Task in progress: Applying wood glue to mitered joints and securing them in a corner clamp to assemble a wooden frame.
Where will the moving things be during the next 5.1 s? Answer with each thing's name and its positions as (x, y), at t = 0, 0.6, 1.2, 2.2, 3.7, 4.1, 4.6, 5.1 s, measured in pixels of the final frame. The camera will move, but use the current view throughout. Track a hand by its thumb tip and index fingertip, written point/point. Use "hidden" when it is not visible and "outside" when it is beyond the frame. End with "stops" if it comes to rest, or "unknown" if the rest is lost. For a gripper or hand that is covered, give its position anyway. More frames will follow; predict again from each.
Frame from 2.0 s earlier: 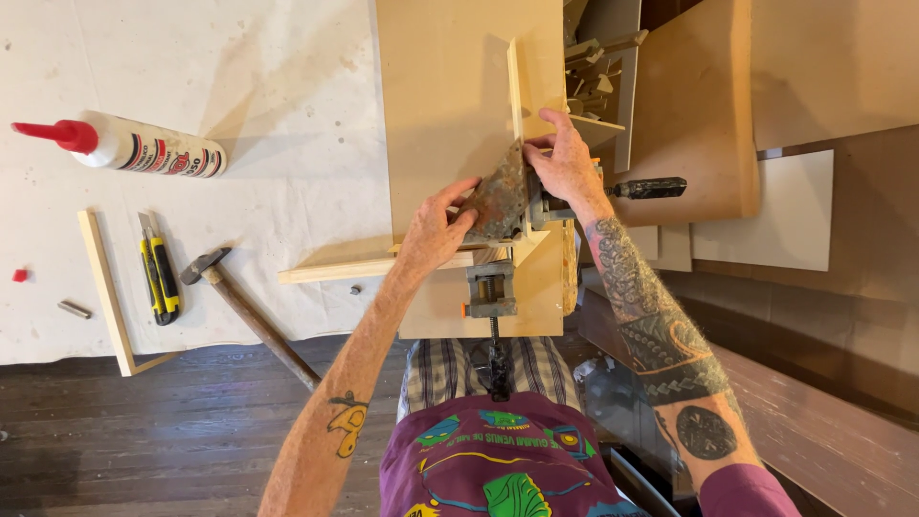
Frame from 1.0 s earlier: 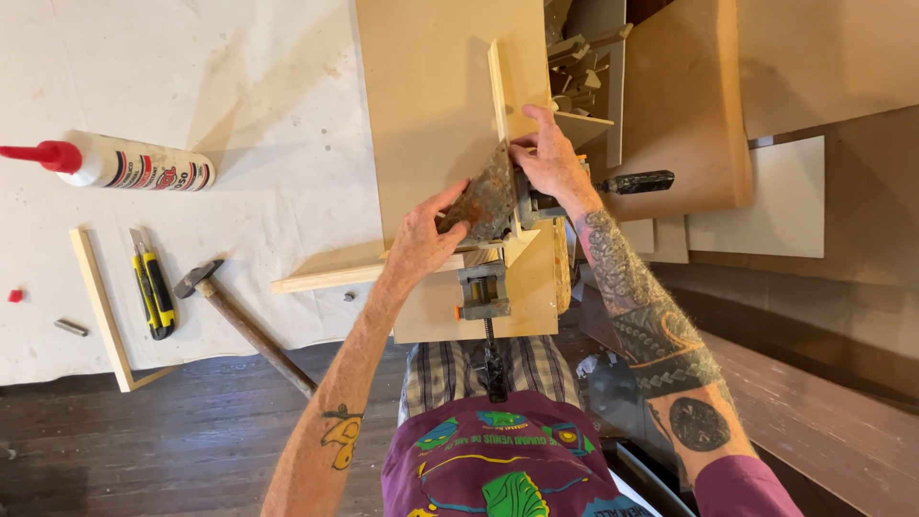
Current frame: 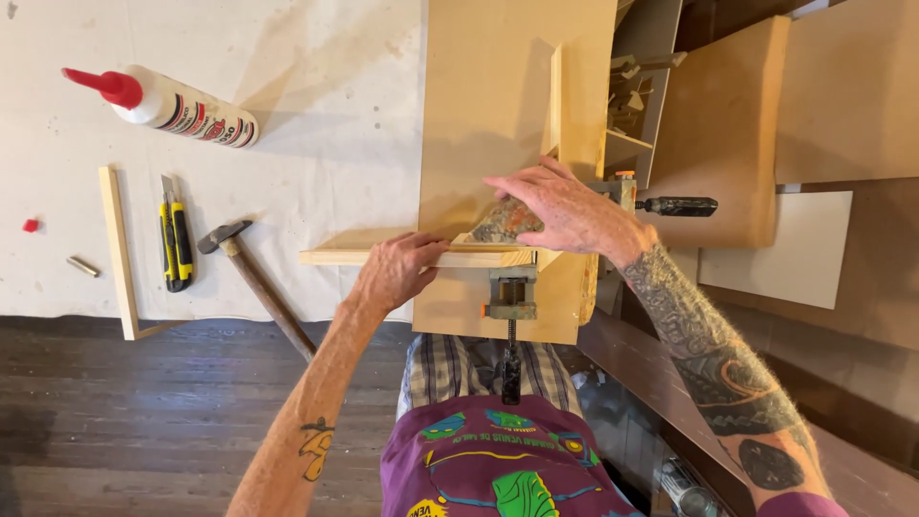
mitered pine frame strip: (428, 258) (436, 258) (457, 261) (459, 257) (466, 249) (457, 253) (463, 256) (465, 257)
left hand: (433, 269)/(444, 252) (429, 267)/(445, 247) (490, 271)/(498, 268) (492, 264)/(504, 258) (508, 233)/(509, 208) (546, 274)/(554, 214) (536, 263)/(553, 233) (537, 264)/(555, 235)
right hand: (517, 243)/(489, 186) (517, 241)/(496, 193) (522, 231)/(495, 185) (520, 378)/(498, 383) (551, 330)/(555, 327) (655, 167)/(664, 155) (558, 112)/(566, 83) (558, 122)/(570, 92)

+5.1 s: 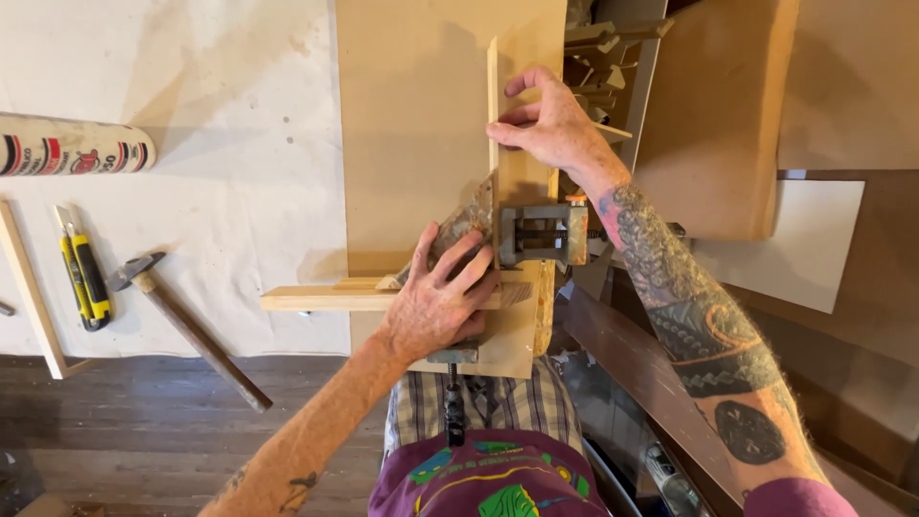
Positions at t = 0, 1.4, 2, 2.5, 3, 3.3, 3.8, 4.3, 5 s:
mitered pine frame strip: (391, 299) (386, 300) (387, 299) (386, 299) (381, 297) (375, 306) (371, 308) (368, 302) (389, 305)
left hand: (475, 304)/(491, 275) (479, 302)/(493, 277) (477, 305)/(491, 278) (476, 302)/(489, 277) (476, 305)/(486, 279) (488, 319)/(484, 288) (485, 311)/(477, 288) (479, 303)/(487, 280) (369, 294)/(385, 283)
right hand: (492, 138)/(506, 100) (641, 240)/(637, 221) (637, 254)/(627, 224) (605, 241)/(633, 240) (607, 248)/(630, 233) (532, 395)/(490, 402) (446, 396)/(442, 409) (438, 357)/(514, 344) (442, 328)/(494, 305)

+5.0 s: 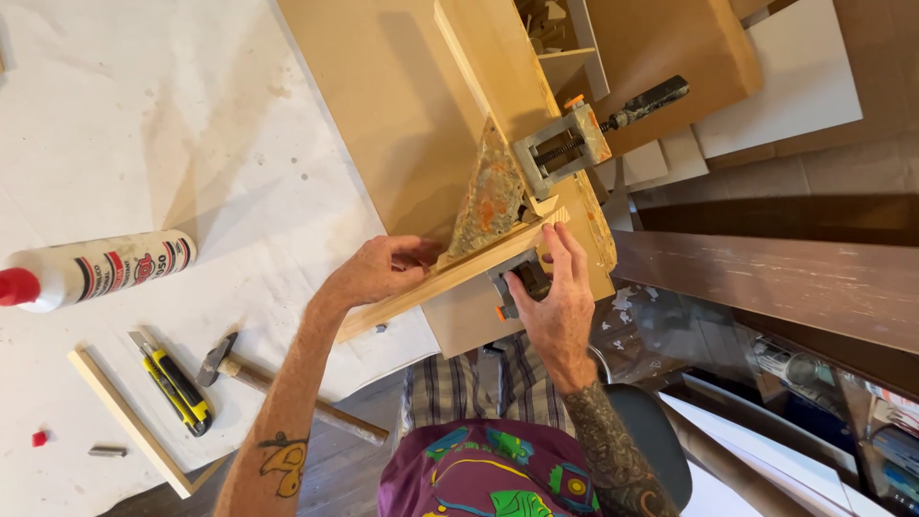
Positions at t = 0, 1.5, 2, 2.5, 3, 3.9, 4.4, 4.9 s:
mitered pine frame strip: (452, 276) (452, 274) (443, 272) (535, 219) (524, 231) stops
black clamp screw handle: hidden hidden hidden hidden hidden (578, 354) (568, 357) (560, 358)
left hand: (430, 274)/(439, 261) (437, 271)/(443, 251) (523, 255)/(544, 227) (514, 251)/(543, 217) (518, 248)/(539, 219) stops
right hand: (509, 275)/(548, 226) (516, 270)/(525, 238) (512, 268)/(525, 245) (519, 270)/(531, 244) (535, 246)/(546, 221) (569, 257)/(585, 251) (551, 366)/(561, 344) (561, 332)/(534, 369)

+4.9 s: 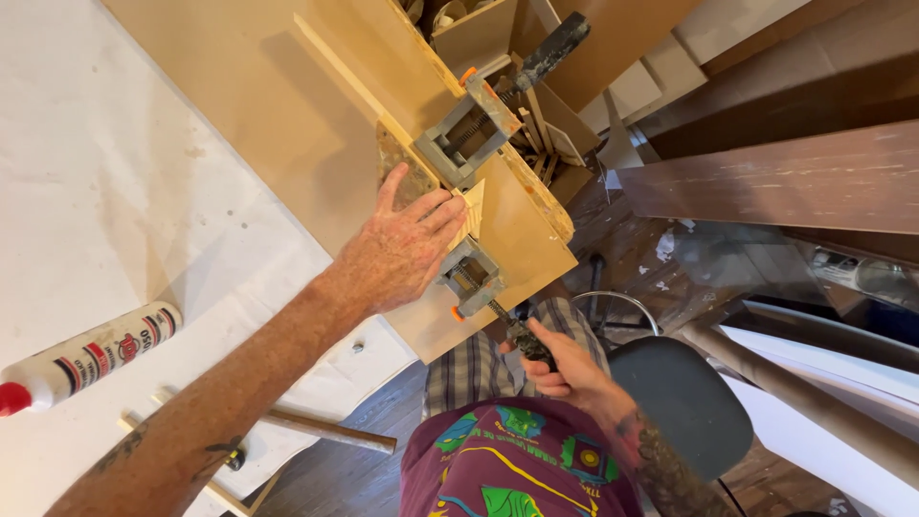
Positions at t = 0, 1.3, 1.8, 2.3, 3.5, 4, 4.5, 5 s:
mitered pine frame strip: (465, 223) (382, 298) stops
small stack of metal V-nails: (358, 346) (358, 346) (358, 346) (358, 346) (358, 346) (358, 346) (397, 373) (450, 409)
left hand: (445, 248)/(461, 216) (485, 329)/(490, 321) (467, 359)/(457, 346) (507, 408)/(493, 392) outside/(381, 497) (367, 376)/(348, 361) (400, 383)/(388, 376) (446, 438)/(438, 411)
right hand: (533, 317)/(513, 360) (511, 296)/(514, 275) (487, 233)/(486, 197) (485, 209)/(477, 196) outside (494, 508)/(519, 489) (453, 442)/(456, 446) (437, 453)/(419, 460)

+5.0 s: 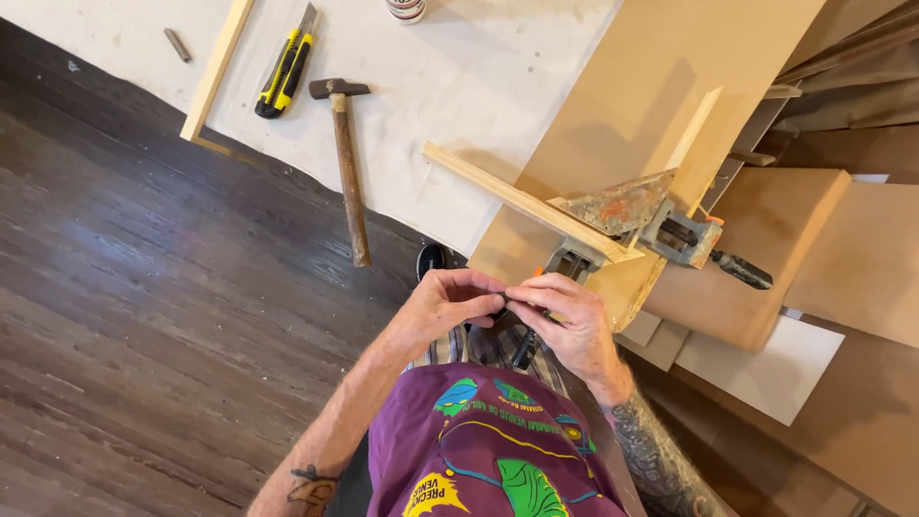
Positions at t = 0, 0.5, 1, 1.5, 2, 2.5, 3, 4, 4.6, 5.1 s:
wooden-handled hammer: (349, 172) (349, 172) (349, 172) (349, 172) (349, 172) (349, 172) (349, 172) (347, 172) (747, 256) (673, 197)
small stack of metal V-nails: (503, 297) (504, 304) (504, 302) (470, 249) (443, 208) stops
single metal V-nail: hidden hidden hidden (531, 265) (508, 260) (542, 302) (558, 321) hidden hidden (636, 248)
left hand: (505, 305)/(506, 290) (507, 307)/(509, 307) (499, 301)/(504, 310) (454, 221)/(457, 217) (479, 247)/(478, 241) (542, 300)/(537, 296) (520, 322)/(508, 331) (337, 297)/(339, 297) (615, 269)/(613, 268) (627, 246)/(625, 247)
right hand: (510, 304)/(504, 292) (504, 311)/(502, 300) (506, 311)/(506, 305) (539, 270)/(535, 273) (516, 268)/(513, 265) (545, 301)/(546, 293) (564, 326)/(558, 324) (339, 213)/(351, 231) (651, 298)/(657, 292) (637, 258)/(648, 258)

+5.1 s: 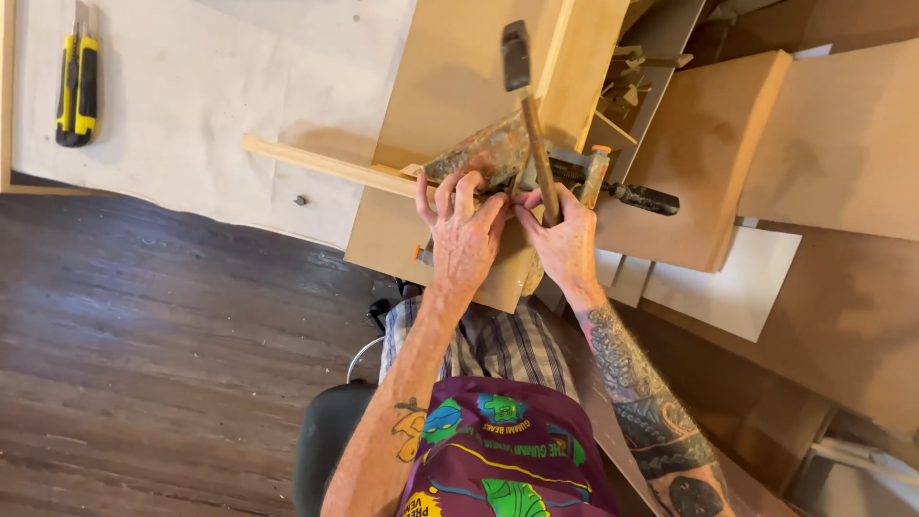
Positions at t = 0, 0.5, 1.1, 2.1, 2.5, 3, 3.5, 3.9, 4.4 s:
wooden-handled hammer: (534, 132) (525, 131) (525, 131) (558, 274) (564, 276) (558, 276) (568, 279) (610, 269) (615, 289)
left hand: (502, 200)/(499, 201) (499, 204)/(495, 204) (501, 208)/(496, 203) (501, 205)/(498, 212) (498, 206)/(498, 213) (497, 207)/(496, 212) (501, 208)/(497, 212) (511, 224)/(489, 152) (494, 236)/(491, 169)
right hand: (516, 210)/(526, 209) (517, 202)/(527, 202) (516, 202)/(528, 204) (573, 342)/(582, 295) (576, 343)/(584, 298) (572, 341)/(576, 296) (579, 346)/(587, 299) (615, 360)/(622, 312) (619, 370)/(619, 344)

